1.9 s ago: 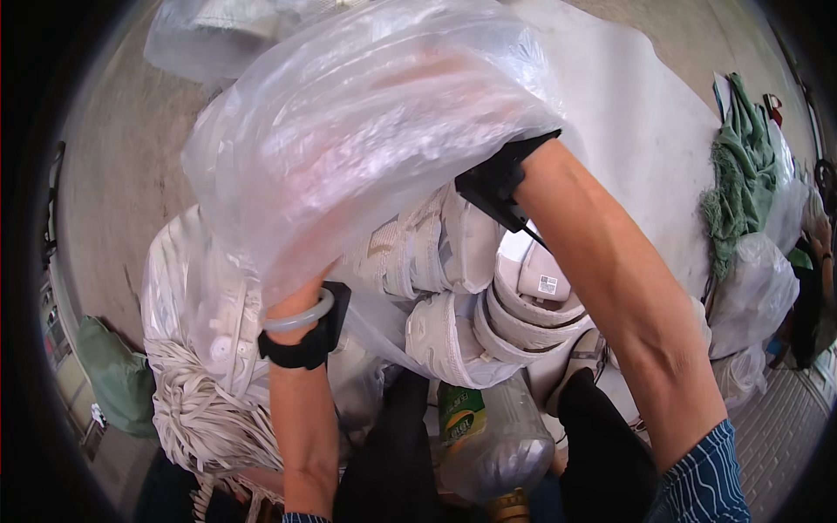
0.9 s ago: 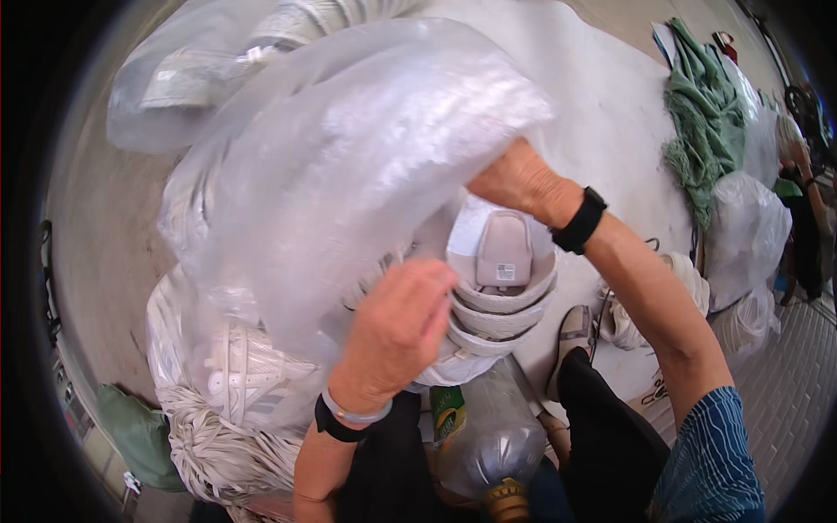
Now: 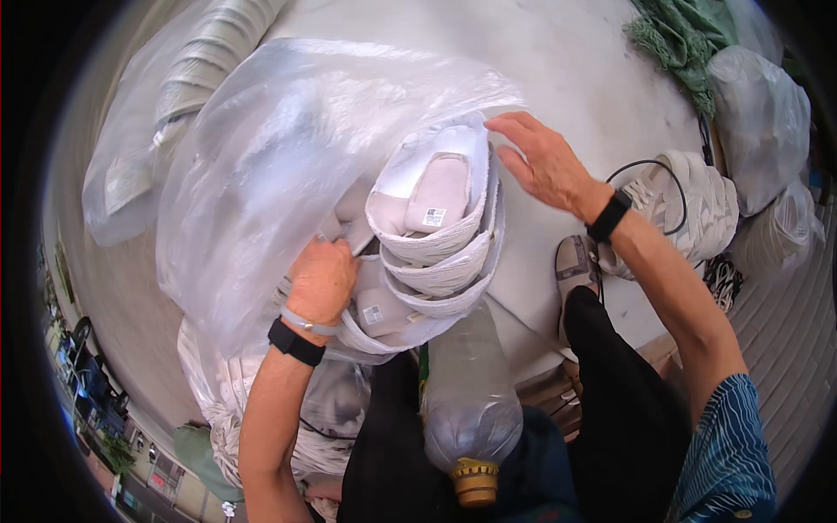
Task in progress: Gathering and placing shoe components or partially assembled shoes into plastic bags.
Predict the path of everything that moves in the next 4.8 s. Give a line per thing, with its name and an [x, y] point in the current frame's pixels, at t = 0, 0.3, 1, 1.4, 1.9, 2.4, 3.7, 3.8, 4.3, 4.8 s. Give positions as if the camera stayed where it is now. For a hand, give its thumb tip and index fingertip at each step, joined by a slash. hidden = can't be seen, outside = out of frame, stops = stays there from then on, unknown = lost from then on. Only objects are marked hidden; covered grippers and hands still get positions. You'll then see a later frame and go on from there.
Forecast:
large clear plastic bag: [307, 170] [297, 166] [306, 167] [351, 197] [336, 174] [323, 173] [333, 190] [335, 185] [330, 186] [329, 179]
short stack of white shoe uppers: [432, 235] [432, 235] [428, 218] [412, 219] [433, 228] [448, 242] [396, 275] [398, 269] [419, 271] [418, 279]
nested white shoe uppers: [333, 229] [326, 219] [328, 205] hidden hidden hidden hidden hidden hidden hidden
left hand: [358, 265]/[338, 263] [349, 262]/[335, 260] [331, 269]/[330, 257] [323, 228]/[316, 208] [331, 215]/[323, 191] [296, 283]/[268, 267] [376, 330]/[333, 296] [375, 325]/[330, 293] [373, 315]/[348, 291] [382, 319]/[359, 291]
right hand: [505, 149]/[492, 126] [525, 203]/[531, 182] [524, 224]/[524, 249] [643, 272]/[645, 292] [598, 259]/[598, 263] [468, 297]/[430, 247] [384, 312]/[382, 254] [380, 307]/[382, 254] [398, 247]/[407, 245] [392, 280]/[413, 274]

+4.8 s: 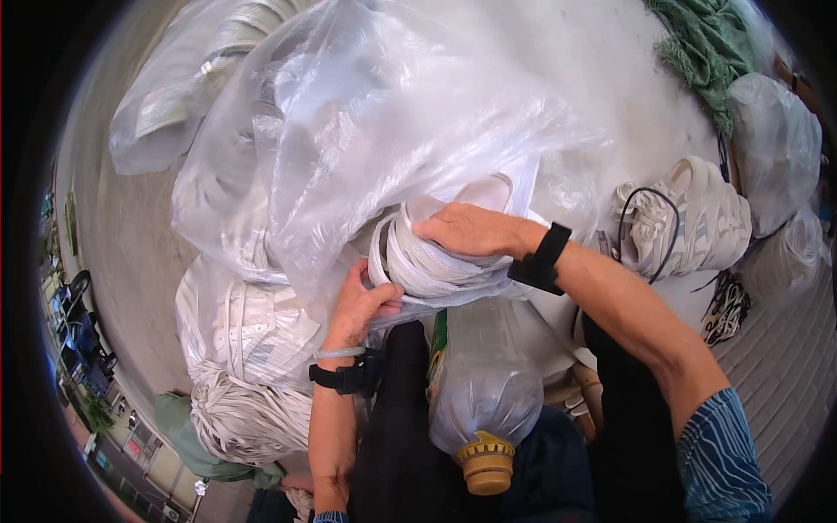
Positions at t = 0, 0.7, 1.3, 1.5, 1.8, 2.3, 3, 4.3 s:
large clear plastic bag: [366, 144] [372, 143] [393, 170] [409, 163] [451, 177] [471, 158] [401, 151] [382, 154]
short stack of white shoe uppers: [445, 248] [433, 241] [425, 251] [424, 248] [430, 255] [419, 250] [433, 222] [411, 246]
left hand: [399, 290]/[376, 263] [401, 335]/[362, 283] [401, 460]/[406, 450] [387, 481]/[389, 476] outside/[477, 519] [492, 518]/[469, 507] [437, 286]/[449, 236] [378, 297]/[379, 280]
right hand: [420, 243]/[438, 245] [417, 286]/[414, 260] [375, 274]/[373, 264] [369, 263]/[371, 255] [361, 258]/[360, 247] [360, 265]/[367, 247] [526, 262]/[520, 240] [441, 267]/[443, 257]

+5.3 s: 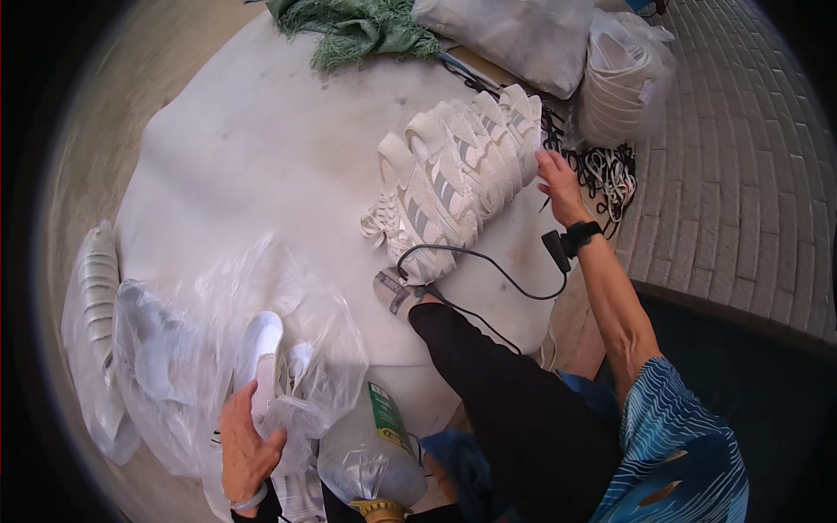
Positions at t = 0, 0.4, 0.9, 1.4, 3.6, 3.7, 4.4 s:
large clear plastic bag: [216, 340] [202, 355] [202, 355] [202, 355] [202, 355] [202, 355] [185, 418]
short stack of white shoe uppers: [265, 373] [261, 378] [261, 378] [261, 378] [261, 377] [263, 374] [254, 407]
tall stack of white gray-striped shoe uppers: [477, 157] [476, 162] [359, 166] [384, 161] [387, 131] [394, 116] [301, 261]
small stack of white gray-striped shoe uppers: [412, 229] [404, 230] [350, 250] [354, 249] [323, 244] stops
left hand: [276, 429]/[252, 383] [371, 311]/[353, 281] [369, 282]/[325, 271] [362, 296]/[319, 277] [300, 437]/[273, 413] [301, 434]/[274, 410] [315, 482]/[308, 466]
right hand: [542, 157]/[547, 153] [484, 166]/[480, 157] [358, 168]/[369, 160] [412, 118]/[408, 125] [373, 142]/[389, 119] [382, 135]/[399, 119] [356, 397]/[316, 280]

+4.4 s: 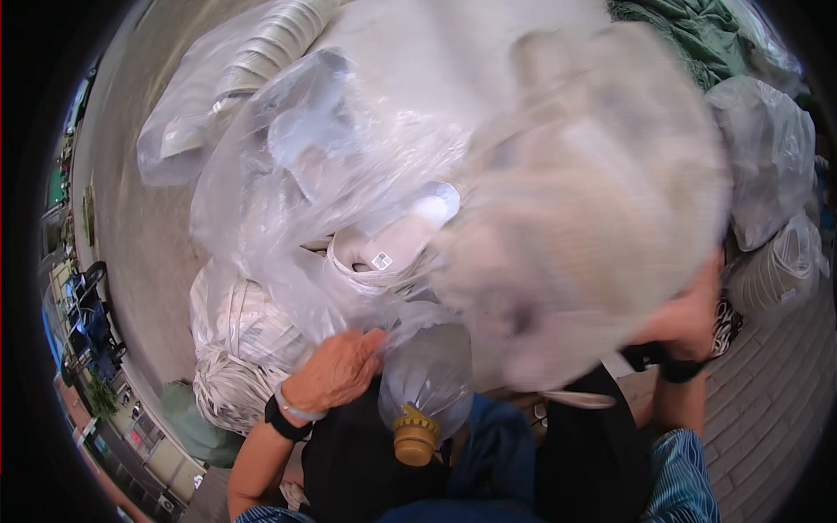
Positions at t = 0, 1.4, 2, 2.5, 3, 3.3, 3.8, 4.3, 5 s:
large clear plastic bag: [314, 196] [296, 195] [299, 181] [318, 180] [308, 172] [287, 145] [335, 122] [367, 150] [407, 177]
short stack of white shoe uppers: [386, 248] [400, 287] [380, 309] hidden hidden hidden hidden hidden hidden
tall stack of white gray-striped shoe uppers: [588, 196] [411, 179] [416, 213] [421, 218] [424, 214] [413, 215] [392, 222] [413, 212] [370, 229]
left hand: [371, 353]/[385, 336] [384, 311]/[377, 291] [355, 298]/[349, 279] [325, 192]/[324, 155] [356, 154]/[350, 158] [208, 61]/[228, 48] [255, 44]/[300, 25] [292, 44]/[333, 26] [368, 56]/[396, 61]
right hand: [618, 324]/[625, 226] [368, 224]/[397, 196] [367, 218]/[402, 238] [363, 231]/[402, 245] [362, 237]/[398, 250] [348, 277]/[383, 281] [341, 307]/[356, 302] [346, 278]/[352, 272] [343, 301]/[343, 298]

